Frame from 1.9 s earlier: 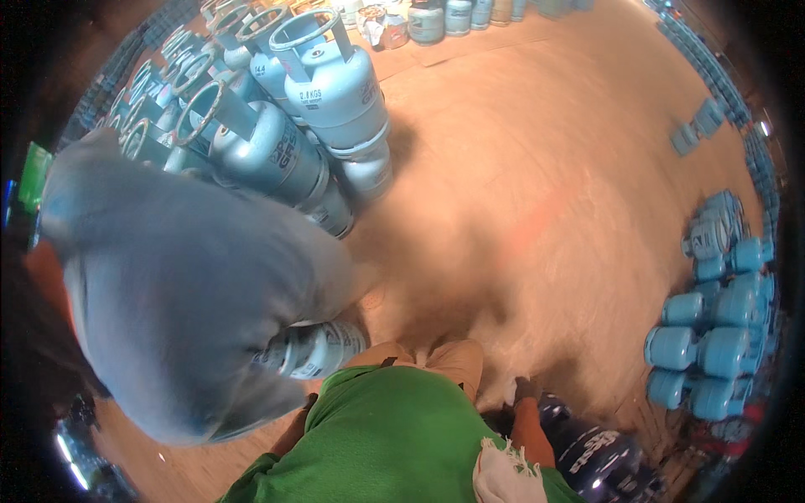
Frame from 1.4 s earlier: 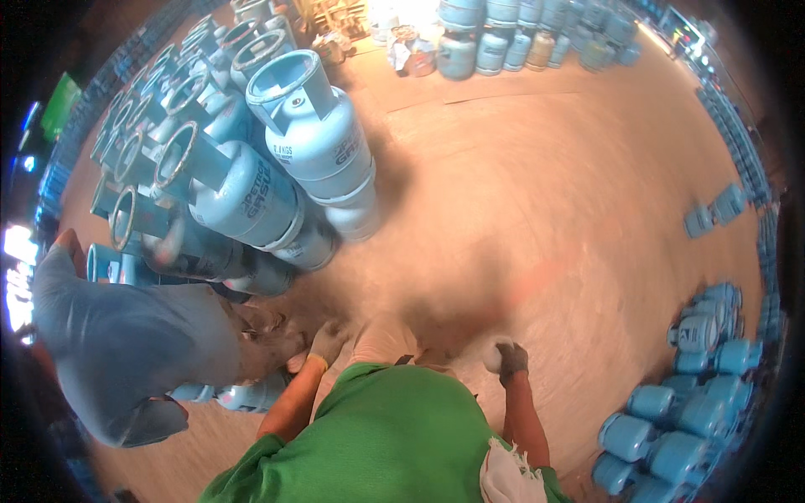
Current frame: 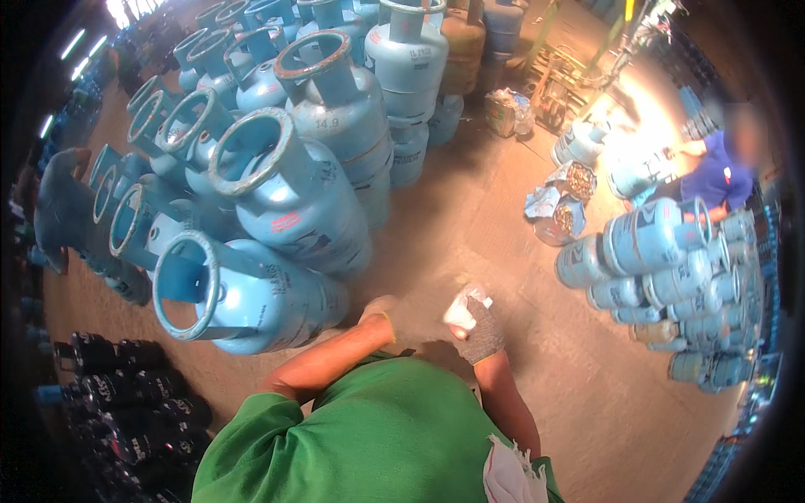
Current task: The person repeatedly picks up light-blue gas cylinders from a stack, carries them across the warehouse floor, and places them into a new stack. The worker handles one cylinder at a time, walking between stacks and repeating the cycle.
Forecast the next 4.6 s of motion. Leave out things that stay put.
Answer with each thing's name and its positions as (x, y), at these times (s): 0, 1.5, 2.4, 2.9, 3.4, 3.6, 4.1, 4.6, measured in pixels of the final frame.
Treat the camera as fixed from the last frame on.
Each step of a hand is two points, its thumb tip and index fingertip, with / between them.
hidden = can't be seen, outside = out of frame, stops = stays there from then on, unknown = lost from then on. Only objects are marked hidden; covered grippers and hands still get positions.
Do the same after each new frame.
left hand: (461, 330)/(461, 279) (414, 9)/(404, 6) (412, 9)/(398, 10) (444, 209)/(428, 208) (334, 258)/(323, 271) (292, 242)/(290, 255) (397, 218)/(393, 235) (343, 308)/(344, 320)
right hand: (466, 303)/(460, 298) (529, 104)/(536, 93) (491, 151)/(491, 155) (479, 184)/(478, 185) (473, 172)/(466, 167) (474, 171)/(465, 164) (423, 146)/(409, 149) (203, 183)/(179, 184)

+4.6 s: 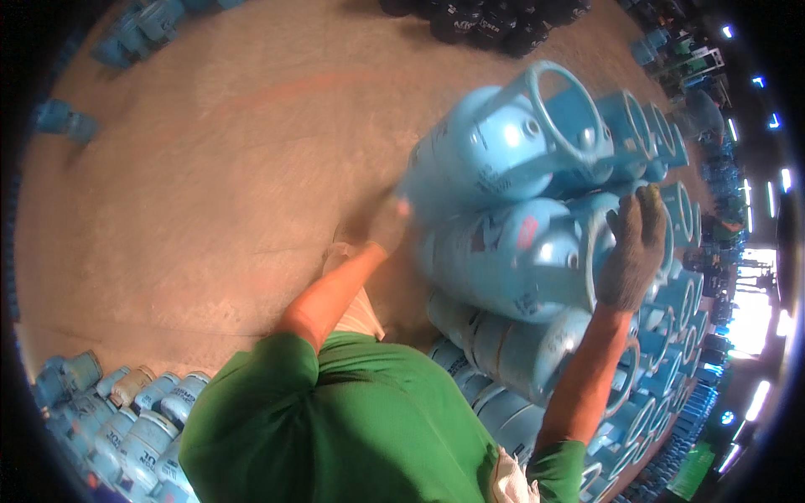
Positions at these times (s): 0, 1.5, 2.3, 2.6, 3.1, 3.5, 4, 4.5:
light-blue gas cylinder with pink mark: (493, 146) (396, 238) (335, 225) (326, 214) (289, 159) (288, 125) (214, 122) (136, 158)
light-blue gas cylinder: (424, 191) hidden hidden hidden hidden (244, 169) (173, 168) hidden
left hand: (409, 207)/(398, 198) (310, 209)/(303, 158) (339, 343)/(311, 330) (314, 333)/(294, 317) (309, 196)/(301, 212) (297, 70)/(306, 74) (163, 201)/(154, 172) (103, 161)/(104, 181)
right hand: (628, 206)/(640, 188) (427, 173)/(425, 172) (360, 280)/(374, 218) (327, 258)/(335, 209) (249, 122)/(253, 103) (282, 168)/(304, 125) (198, 81)/(185, 70) (125, 101)/(129, 97)

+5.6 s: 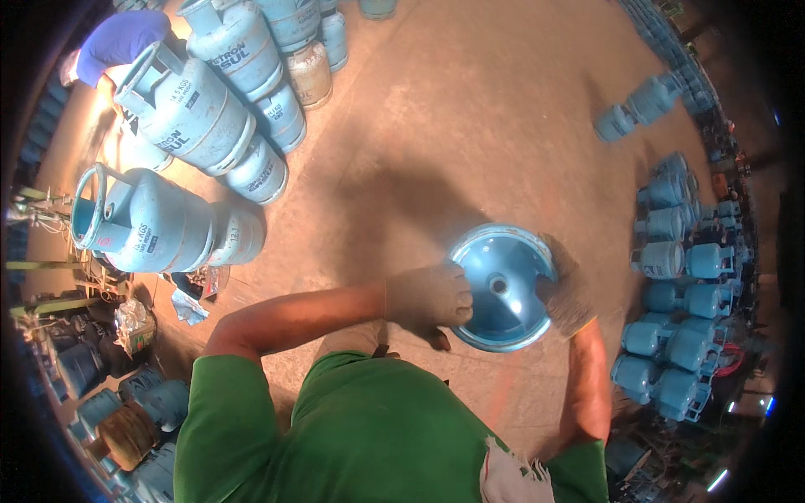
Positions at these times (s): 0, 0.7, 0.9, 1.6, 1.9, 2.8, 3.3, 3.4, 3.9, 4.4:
light-blue gas cylinder with pink mark: (499, 287) (530, 186) (533, 152) (484, 49) (476, 32) outside outside outside outside outside
light-blue gas cylinder: hidden hidden hidden (535, 82) (522, 44) (492, 12) outside outside outside outside
left hand: (459, 346)/(467, 315) (486, 250)/(485, 219) (471, 195)/(459, 161) (510, 32)/(505, 31) (507, 32)/(498, 40) outside outside outside outside outside
right hand: (549, 281)/(547, 239) (570, 180)/(567, 147) (559, 125)/(557, 109) (493, 91)/(504, 94) (514, 54)/(506, 57) (468, 44)/(468, 34) outside (477, 1)/(468, 6) outside outside

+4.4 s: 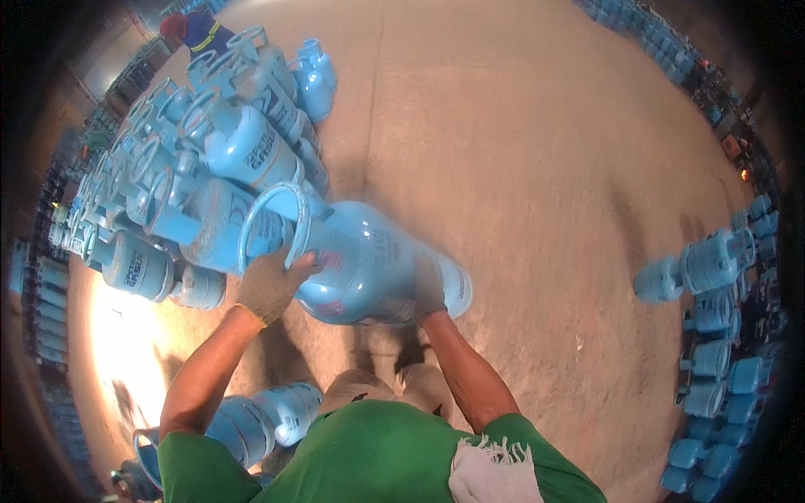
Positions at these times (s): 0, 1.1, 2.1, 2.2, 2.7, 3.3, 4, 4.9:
light-blue gas cylinder with pink mark: (346, 262) (388, 97) (394, 56) (397, 43) (399, 7) (408, 6) outside outside
light-blue gas cylinder: (443, 284) (421, 123) (437, 58) (428, 46) (434, 32) (440, 20) outside outside
left hand: (317, 260)/(300, 261) (388, 78)/(386, 72) (391, 21)/(391, 28) (395, 18)/(397, 24) outside/(410, 6) (389, 5)/(382, 6) outside outside
right hand: (422, 256)/(416, 254) (428, 133)/(433, 146) (428, 74)/(432, 84) (434, 60)/(440, 71) (390, 13)/(411, 2) (413, 4)/(423, 6) outside (428, 3)/(426, 13)

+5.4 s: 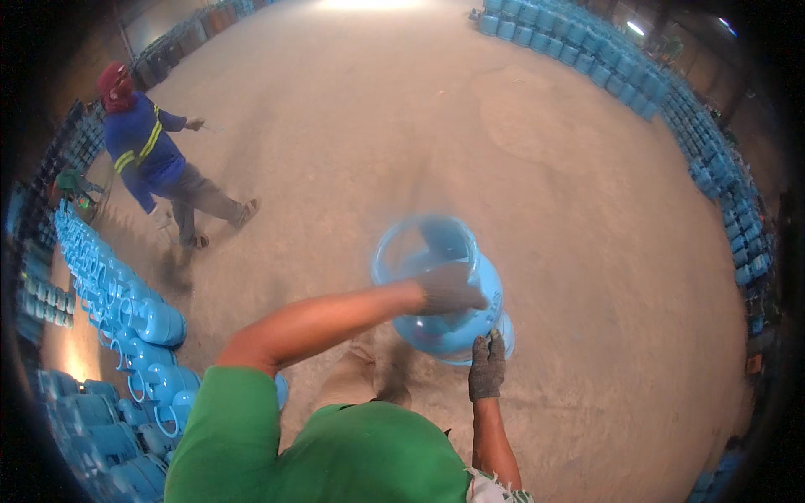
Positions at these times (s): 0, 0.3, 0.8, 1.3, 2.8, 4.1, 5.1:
light-blue gas cylinder with pink mark: (447, 296) (445, 251) (456, 165) (470, 93) (488, 39) (523, 23) (530, 22)
light-blue gas cylinder: (488, 342) (459, 264) (416, 165) (462, 118) (497, 45) (525, 27) (535, 26)
left hand: (487, 303)/(472, 297) (490, 201)/(489, 229) (423, 209)/(438, 187) (457, 103)/(445, 102) (472, 40)/(470, 38) (514, 23)/(515, 20) (533, 16)/(530, 19)
right hand: (477, 345)/(491, 333) (447, 276)/(488, 252) (489, 155)/(480, 139) (529, 171)/(530, 176) (513, 47)/(516, 52) (529, 21)/(533, 23) (533, 17)/(536, 19)

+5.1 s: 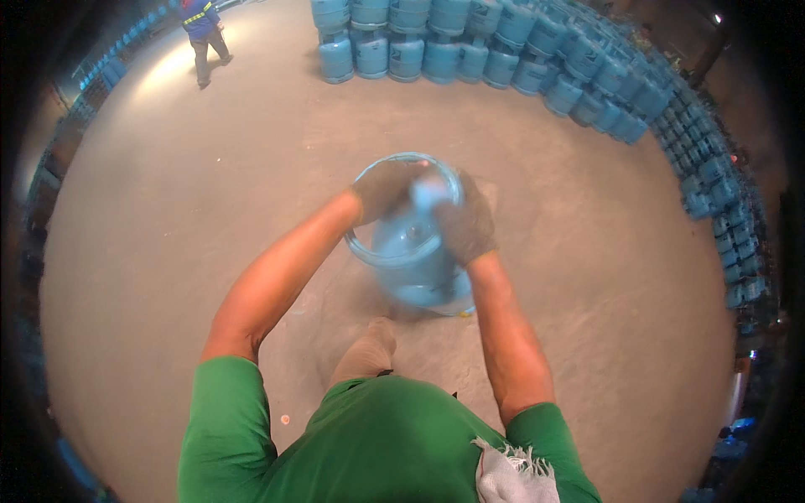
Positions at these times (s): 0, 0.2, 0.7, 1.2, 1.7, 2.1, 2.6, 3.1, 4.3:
light-blue gas cylinder with pink mark: (418, 245) (438, 148) (452, 51) (463, 43) (471, 26) (496, 20) (515, 20) (521, 13) (560, 47)
light-blue gas cylinder: (448, 297) (442, 209) (455, 89) (467, 72) (479, 46) (488, 38) (527, 39) (531, 26) (536, 41)
left hand: (428, 167)/(416, 191) (423, 146)/(409, 130) (442, 53)/(436, 47) (479, 36)/(474, 40) (483, 11)/(481, 23) (482, 18)/(483, 16) (523, 14)/(513, 20) (527, 5)/(525, 8) (497, 34)/(489, 36)
right hand: (430, 195)/(450, 169) (453, 98)/(454, 99) (498, 47)/(499, 56) (487, 87)/(490, 97) (475, 19)/(490, 20) (511, 17)/(513, 18) (521, 63)/(523, 71) (525, 8)/(530, 7) (577, 31)/(580, 30)

